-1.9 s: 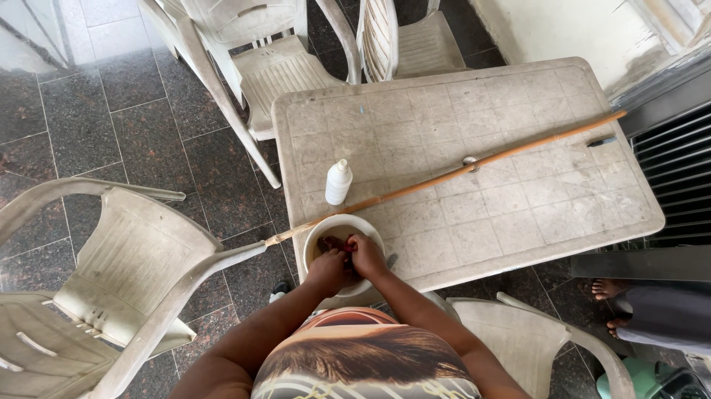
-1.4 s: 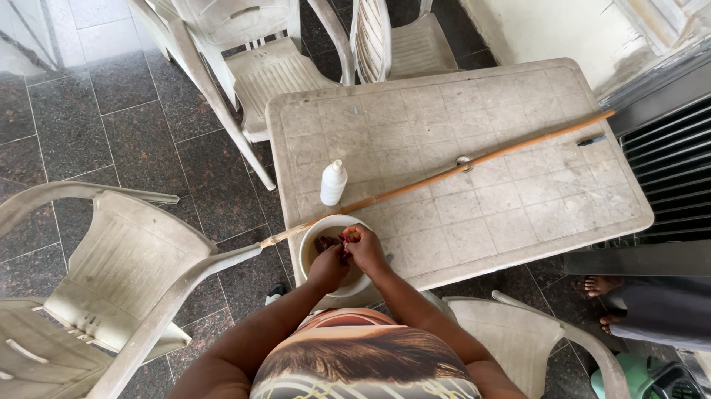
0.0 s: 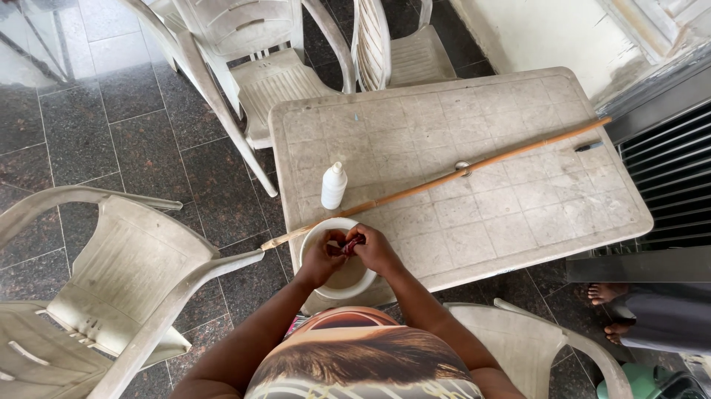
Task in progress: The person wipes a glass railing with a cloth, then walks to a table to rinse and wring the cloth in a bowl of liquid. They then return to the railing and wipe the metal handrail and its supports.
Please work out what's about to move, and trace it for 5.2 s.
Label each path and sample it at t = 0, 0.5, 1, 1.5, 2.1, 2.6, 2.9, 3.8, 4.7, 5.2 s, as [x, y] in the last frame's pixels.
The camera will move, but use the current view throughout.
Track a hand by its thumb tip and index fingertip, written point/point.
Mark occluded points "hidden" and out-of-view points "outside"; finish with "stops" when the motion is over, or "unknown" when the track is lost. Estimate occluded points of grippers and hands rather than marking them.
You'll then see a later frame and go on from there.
red patterned cloth: [345, 246] [346, 251] [335, 254] [335, 254] [336, 265] [336, 263] [336, 261] [340, 255] stops
left hand: [347, 255]/[344, 239] [341, 254]/[342, 242] [336, 257]/[333, 244] [336, 262]/[332, 251] [332, 275]/[328, 249] [334, 279]/[330, 248] [332, 280]/[329, 249] [334, 279]/[333, 253] [332, 254]/[328, 249] [330, 248]/[331, 244]
right hand: [354, 245]/[348, 237] [354, 245]/[345, 241] [340, 253]/[338, 246] [339, 262]/[333, 252] [339, 265]/[333, 251] [340, 263]/[334, 249] [341, 262]/[336, 251] [342, 253]/[341, 247] [354, 251]/[349, 242] [351, 245]/[345, 242]

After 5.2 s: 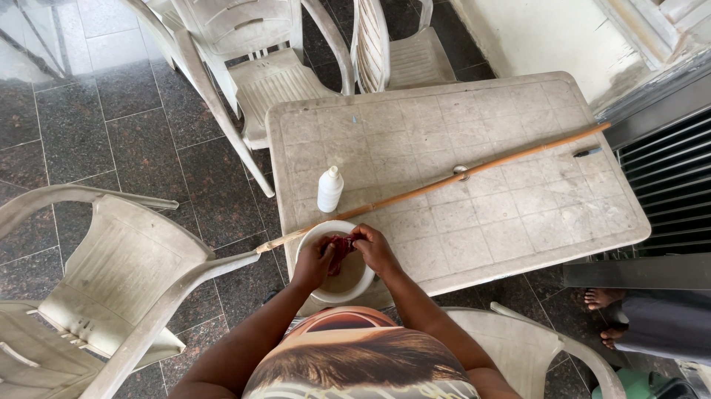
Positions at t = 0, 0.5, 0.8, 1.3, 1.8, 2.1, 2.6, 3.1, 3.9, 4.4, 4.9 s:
red patterned cloth: [339, 250] [340, 251] [341, 247] [351, 245] [348, 244] [348, 236] [339, 238] [346, 244] [339, 250] [332, 251] [331, 257]
left hand: [334, 244]/[334, 241] [336, 243]/[339, 240] [341, 249]/[341, 242] [341, 245]/[347, 237] [347, 236]/[345, 239] [340, 236]/[337, 224] [337, 248]/[332, 238] [335, 251]/[334, 232] [330, 230]/[338, 233] [323, 224]/[337, 232] [329, 226]/[339, 228]
right hand: [355, 241]/[349, 238] [337, 252]/[331, 239] [347, 239]/[342, 236] [353, 231]/[351, 223] [348, 245]/[345, 237] [346, 241]/[342, 234] [336, 262]/[337, 251] [344, 233]/[341, 234] [350, 256]/[350, 246] [334, 234]/[339, 223] [318, 234]/[325, 232]

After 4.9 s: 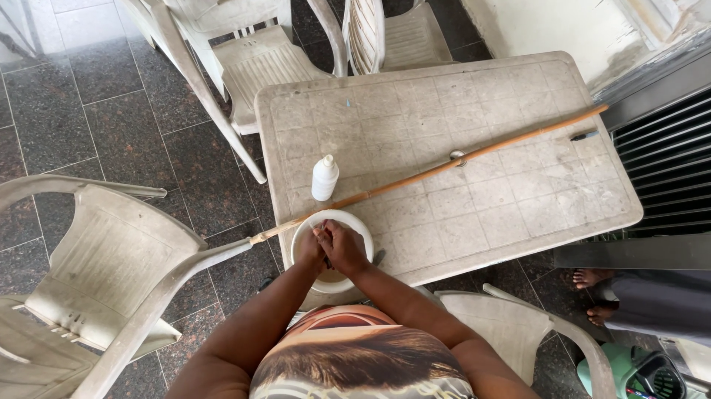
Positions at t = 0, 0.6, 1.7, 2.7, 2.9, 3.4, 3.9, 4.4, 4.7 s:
red patterned cloth: [325, 255] [325, 260] [335, 241] [330, 267] [329, 265] [331, 243] [332, 243] [332, 238] [334, 269]
left hand: [324, 224]/[334, 226] [325, 228]/[334, 238] [333, 248]/[322, 241] [327, 234]/[337, 241] [327, 234]/[338, 244] [334, 243]/[321, 240] [336, 249]/[324, 245] [333, 237]/[340, 236] [335, 240]/[341, 247]
right hand: [315, 231]/[322, 230] [323, 226]/[328, 232] [340, 243]/[341, 233] [323, 233]/[329, 239] [326, 232]/[332, 238] [339, 244]/[345, 243] [342, 246]/[345, 240] [320, 250]/[328, 255] [325, 243]/[332, 244]

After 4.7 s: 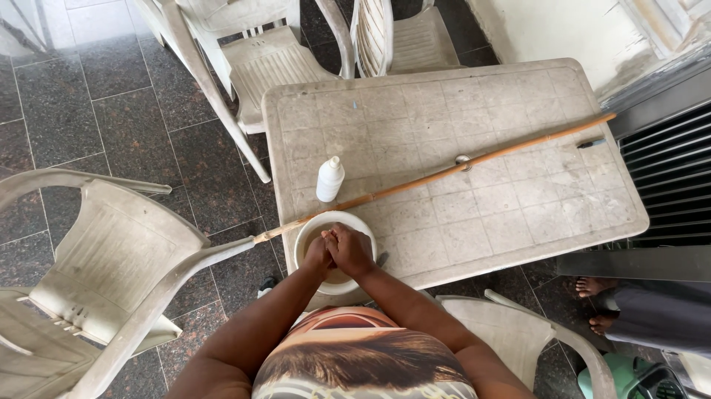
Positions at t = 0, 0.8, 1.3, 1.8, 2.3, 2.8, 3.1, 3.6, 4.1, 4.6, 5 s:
red patterned cloth: [331, 259] [329, 233] [335, 231] [332, 238] [335, 251] [349, 226] [353, 203] [350, 211] [347, 219] [335, 233] [342, 236]
left hand: [333, 231]/[339, 238] [334, 234]/[326, 234] [335, 233]/[332, 234] [332, 226]/[342, 229] [334, 224]/[344, 234] [334, 220]/[339, 226] [335, 209]/[339, 215] [331, 216]/[330, 219] [340, 225]/[344, 230] [339, 217]/[344, 217] [337, 217]/[348, 222]
right hand: [322, 234]/[330, 235] [339, 239]/[342, 236] [343, 235]/[344, 228] [319, 237]/[328, 239] [330, 223]/[336, 227] [363, 209]/[368, 219] [372, 187]/[373, 195] [360, 208]/[364, 203] [357, 210]/[355, 207] [316, 231]/[325, 231] [335, 210]/[341, 216]

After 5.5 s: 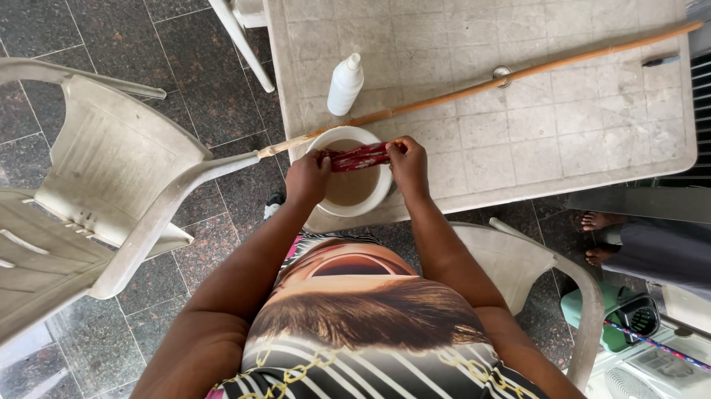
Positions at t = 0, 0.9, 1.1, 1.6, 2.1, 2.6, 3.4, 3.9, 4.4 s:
red patterned cloth: [359, 157] [341, 173] [331, 190] [326, 198] [331, 189] [333, 180] [348, 187] [347, 189] [342, 187]
left hand: [328, 159]/[323, 158] [332, 167]/[326, 172] [328, 155]/[338, 172] [325, 166]/[333, 176] [324, 169]/[325, 170] [329, 173]/[326, 167] [342, 182]/[342, 168] [338, 186]/[344, 170] [334, 190]/[339, 175]
right hand: [386, 144]/[386, 148] [348, 158]/[344, 153] [329, 164]/[328, 167] [323, 170]/[331, 172] [349, 171]/[354, 176] [346, 182]/[351, 176] [354, 184]/[360, 177] [355, 182]/[360, 176] [353, 182]/[356, 180]

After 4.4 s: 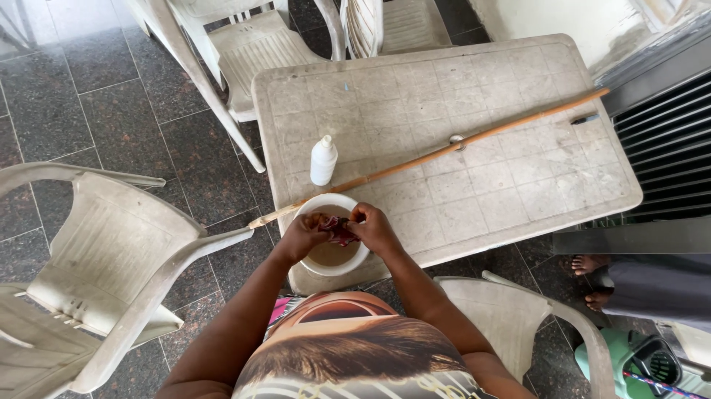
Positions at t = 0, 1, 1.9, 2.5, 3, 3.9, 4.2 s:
red patterned cloth: [339, 231] [332, 239] [343, 239] [339, 247] [335, 258] [345, 253] [357, 236]
left hand: [331, 235]/[334, 220] [323, 226]/[317, 211] [331, 223]/[347, 243] [335, 234]/[343, 238] [333, 235]/[342, 243] [343, 229]/[349, 242] [350, 224]/[352, 230]
right hand: [348, 224]/[350, 221] [338, 233]/[337, 216] [341, 228]/[341, 218] [340, 232]/[339, 232] [331, 244]/[331, 246] [339, 217]/[345, 227] [361, 227]/[363, 231]

